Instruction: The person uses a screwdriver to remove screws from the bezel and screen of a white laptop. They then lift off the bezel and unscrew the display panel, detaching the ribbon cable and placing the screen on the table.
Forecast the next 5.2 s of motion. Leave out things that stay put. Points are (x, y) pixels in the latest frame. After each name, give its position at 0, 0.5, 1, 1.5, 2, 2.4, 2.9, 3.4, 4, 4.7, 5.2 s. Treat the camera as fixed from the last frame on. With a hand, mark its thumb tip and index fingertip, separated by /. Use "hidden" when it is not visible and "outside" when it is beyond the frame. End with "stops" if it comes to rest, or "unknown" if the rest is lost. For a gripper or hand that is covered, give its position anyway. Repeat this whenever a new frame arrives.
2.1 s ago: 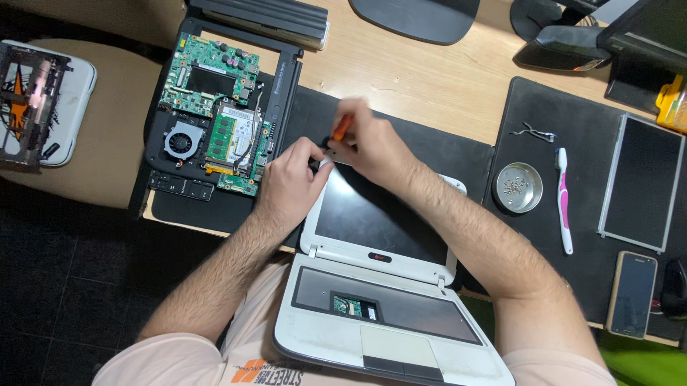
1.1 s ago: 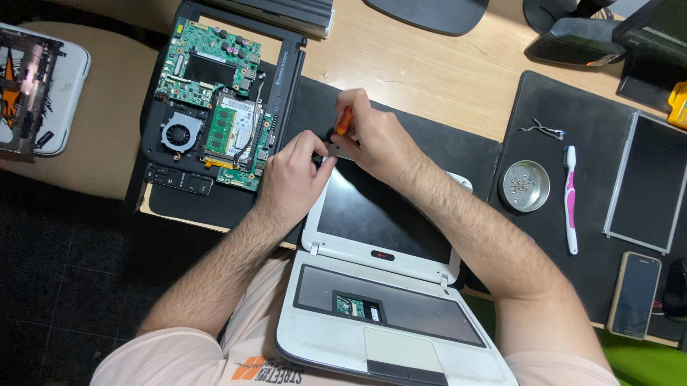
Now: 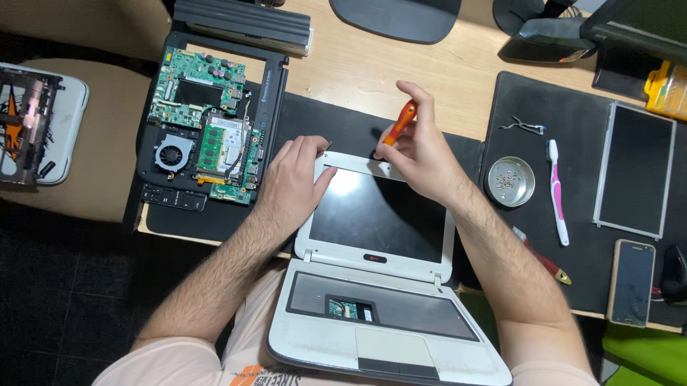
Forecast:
orange-red screwdriver: (398, 127) (394, 132) (399, 128) (404, 129) (408, 130) (411, 131) (397, 128) (393, 127) (392, 128) (378, 133) (420, 122)
left hand: (332, 168)/(324, 148) (324, 155)/(324, 126) (340, 127)/(344, 121) (366, 154)/(366, 139) (367, 155)/(360, 147) (370, 156)/(362, 140) (352, 152)/(343, 155) (354, 147)/(338, 154) (351, 144)/(337, 153) (354, 143)/(340, 155) (360, 144)/(343, 151)
right hand: (382, 149)/(397, 87) (379, 152)/(398, 90) (380, 150)/(401, 90) (376, 150)/(413, 95) (378, 149)/(417, 101) (380, 147)/(422, 106) (380, 147)/(403, 90) (379, 149)/(398, 91) (376, 148)/(390, 107) (369, 152)/(371, 114) (404, 144)/(428, 80)

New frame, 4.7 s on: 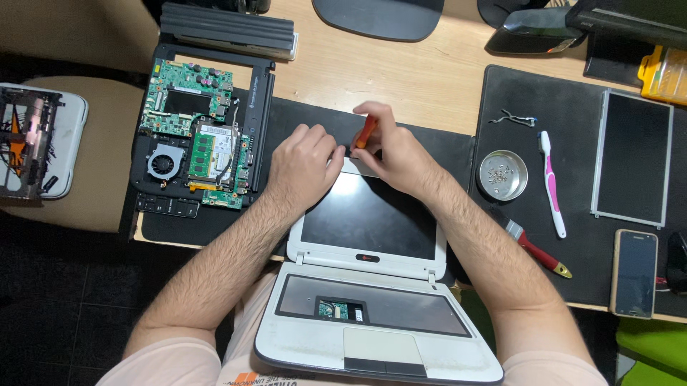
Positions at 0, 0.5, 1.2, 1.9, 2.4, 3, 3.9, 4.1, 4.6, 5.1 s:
orange-red screwdriver: (365, 133) (406, 120) (430, 135) (430, 137) (433, 138) (427, 145) (443, 141) (444, 142) (432, 157) (454, 146)
left hand: (341, 145)/(329, 157) (349, 145)/(332, 153) (367, 166)/(338, 153) stops
right hand: (357, 152)/(356, 114) (392, 143)/(411, 78) (413, 160)/(434, 104) (416, 159)/(434, 105) (419, 158)/(433, 109) (417, 161)/(426, 124) (425, 163)/(445, 119) (429, 164)/(445, 117) (424, 170)/(434, 146) (436, 162)/(456, 127)

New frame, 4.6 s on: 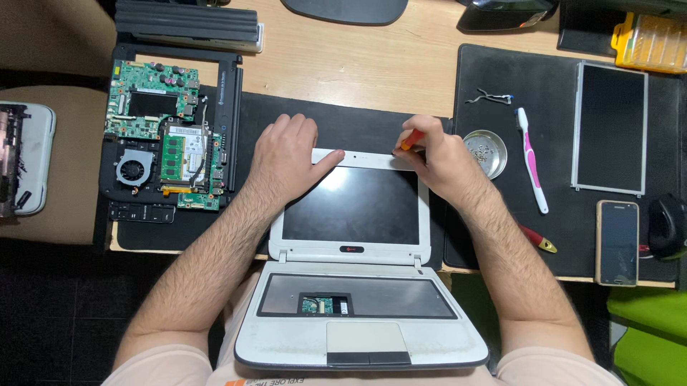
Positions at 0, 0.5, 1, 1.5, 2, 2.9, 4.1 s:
orange-red screwdriver: (409, 140) (429, 128) (441, 128) (437, 127) (429, 142) (457, 119) (444, 119)
left hand: (340, 153)/(311, 148) (340, 152)/(310, 148) (336, 155)/(308, 150) (337, 154)/(307, 149) (354, 161)/(327, 150) (351, 164)/(331, 148) (352, 163)/(334, 148)
right hand: (403, 154)/(409, 128) (413, 145)/(429, 108) (427, 149)/(441, 107) (423, 149)/(433, 108) (424, 159)/(429, 129) (433, 144)/(464, 84) (415, 136)/(455, 71)

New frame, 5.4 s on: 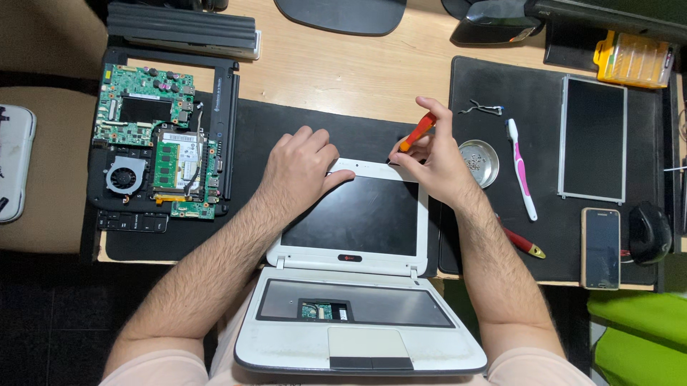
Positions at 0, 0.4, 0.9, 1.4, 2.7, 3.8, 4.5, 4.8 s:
left hand: (352, 175)/(331, 159) (351, 176)/(331, 160) (353, 174)/(331, 160) (353, 176)/(330, 161) (356, 180)/(329, 158) (358, 180)/(317, 155) (339, 179)/(294, 153) (331, 177)/(285, 157)
right hand: (396, 157)/(417, 102) (392, 160)/(403, 108) (392, 162)/(405, 125) (387, 164)/(402, 122) (386, 166)/(390, 153) (379, 186)/(407, 171) (402, 183)/(425, 176) (412, 183)/(431, 179)

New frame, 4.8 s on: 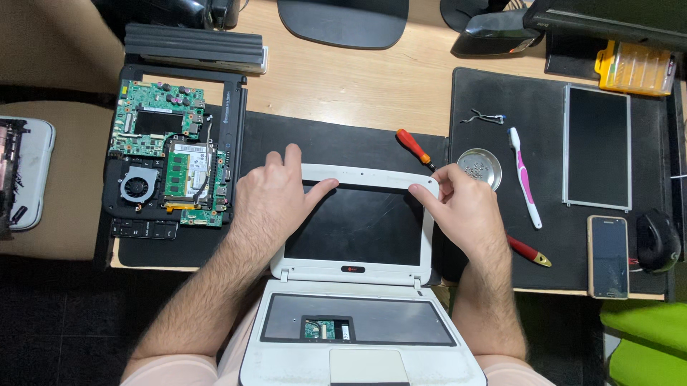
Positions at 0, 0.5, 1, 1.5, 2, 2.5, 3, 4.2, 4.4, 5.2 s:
white screen bezel: (355, 223) (354, 221) (355, 222) (356, 221) (357, 219) (359, 224) (362, 222) (346, 101) (345, 97) (345, 93)
left hand: (335, 182)/(291, 163) (328, 188)/(286, 167) (286, 213)/(273, 207) (291, 215)/(273, 205) (296, 233)/(275, 222) (284, 277)/(272, 254) (282, 267)/(265, 260) (294, 152)/(289, 127) (292, 143)/(285, 122) (294, 142)/(286, 121)
right hand: (414, 188)/(434, 185) (414, 201)/(434, 180) (428, 240)/(434, 210) (420, 247)/(435, 221) (413, 255)/(430, 230) (421, 280)/(423, 265) (426, 273)/(429, 258) (417, 161)/(417, 125) (421, 159)/(420, 122) (405, 165)/(410, 163)

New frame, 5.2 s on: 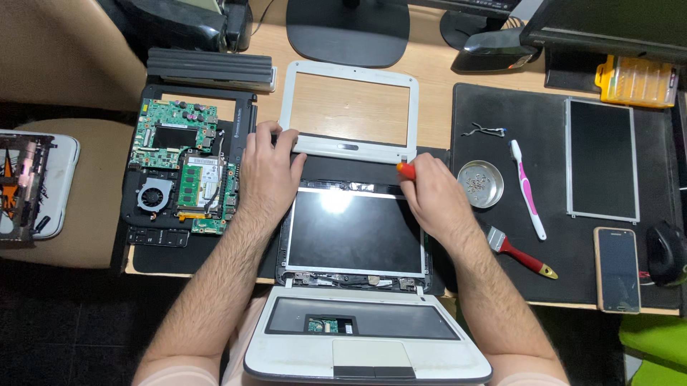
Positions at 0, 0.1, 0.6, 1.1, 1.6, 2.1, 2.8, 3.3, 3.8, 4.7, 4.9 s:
orange-red screwdriver: (407, 170) (399, 174) (400, 177) (416, 171) (416, 170) (422, 169) (423, 173) (432, 170) stops
left hand: (301, 156)/(293, 136) (299, 159)/(294, 143) (302, 165)/(300, 151) (303, 169)/(288, 145) (303, 173)/(289, 149) (302, 171)/(288, 149) (303, 174)/(292, 151) (304, 175)/(296, 154) (309, 177)/(302, 157) stops
right hand: (407, 178)/(412, 176) (401, 180)/(406, 176) (406, 181)/(406, 175) (410, 172)/(416, 176) (406, 176)/(417, 178) (402, 182)/(418, 179) (398, 183)/(416, 180) (412, 178)/(431, 177) (417, 175)/(433, 173) (413, 180)/(432, 177) (410, 182)/(428, 176)

